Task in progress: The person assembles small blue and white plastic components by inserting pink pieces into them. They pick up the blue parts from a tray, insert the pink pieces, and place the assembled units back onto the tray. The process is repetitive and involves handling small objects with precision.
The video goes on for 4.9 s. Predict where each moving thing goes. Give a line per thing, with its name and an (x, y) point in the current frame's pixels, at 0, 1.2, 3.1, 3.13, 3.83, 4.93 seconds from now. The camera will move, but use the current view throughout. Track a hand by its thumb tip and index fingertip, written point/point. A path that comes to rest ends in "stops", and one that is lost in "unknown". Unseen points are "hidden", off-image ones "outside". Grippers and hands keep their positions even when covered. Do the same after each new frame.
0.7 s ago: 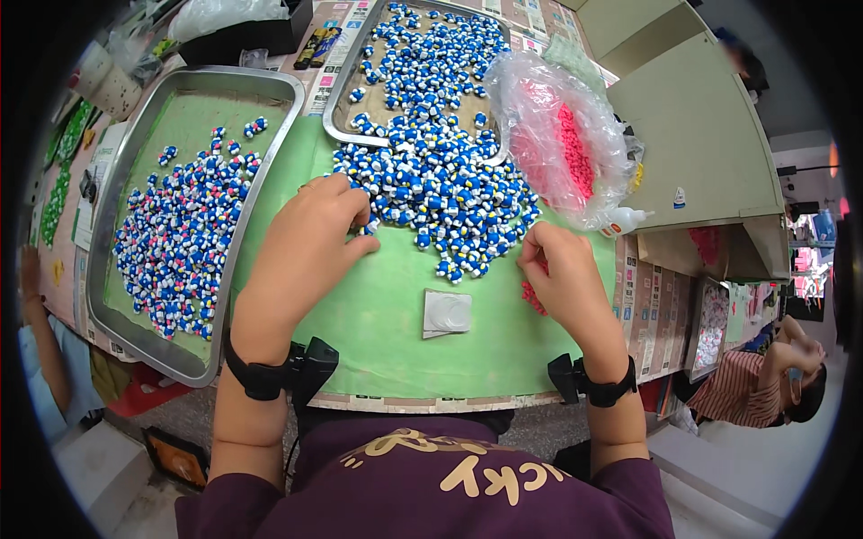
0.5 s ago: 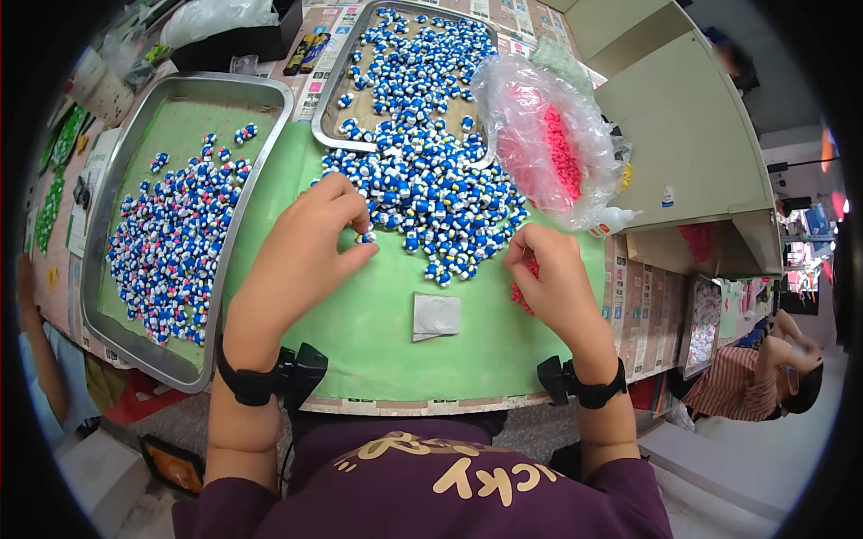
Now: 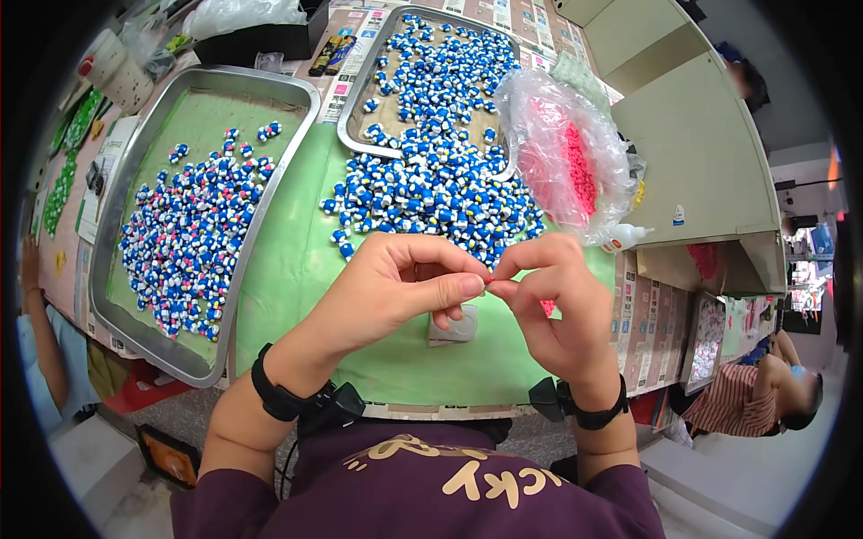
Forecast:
small blue and white plastic figure: hidden (424, 199) (204, 149) (192, 147) hidden hidden
left hand: (472, 282)/(480, 282) (421, 215)/(435, 179) (205, 160)/(205, 146) (188, 158)/(190, 145) (362, 242)/(361, 225) (471, 277)/(487, 273)
right hand: (498, 288)/(519, 293) (487, 316)/(514, 311) (552, 280)/(563, 278) (550, 284)/(559, 282) (536, 286)/(536, 283) (491, 283)/(519, 287)

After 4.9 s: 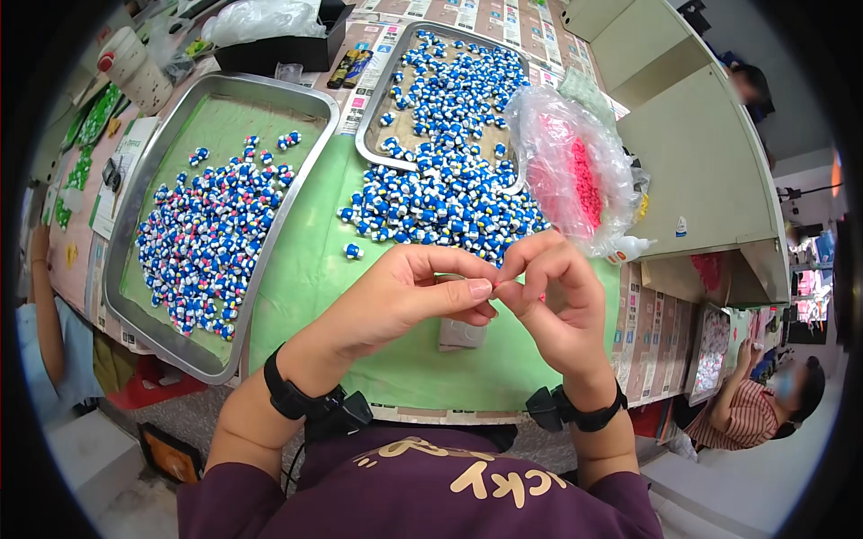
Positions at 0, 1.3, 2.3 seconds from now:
small blue and white plastic figure: hidden (450, 248) (470, 251)
left hand: (482, 284)/(496, 281) (453, 255)/(471, 237) (463, 273)/(459, 239)
right hand: (500, 290)/(526, 293) (507, 319)/(521, 320) (498, 267)/(531, 280)

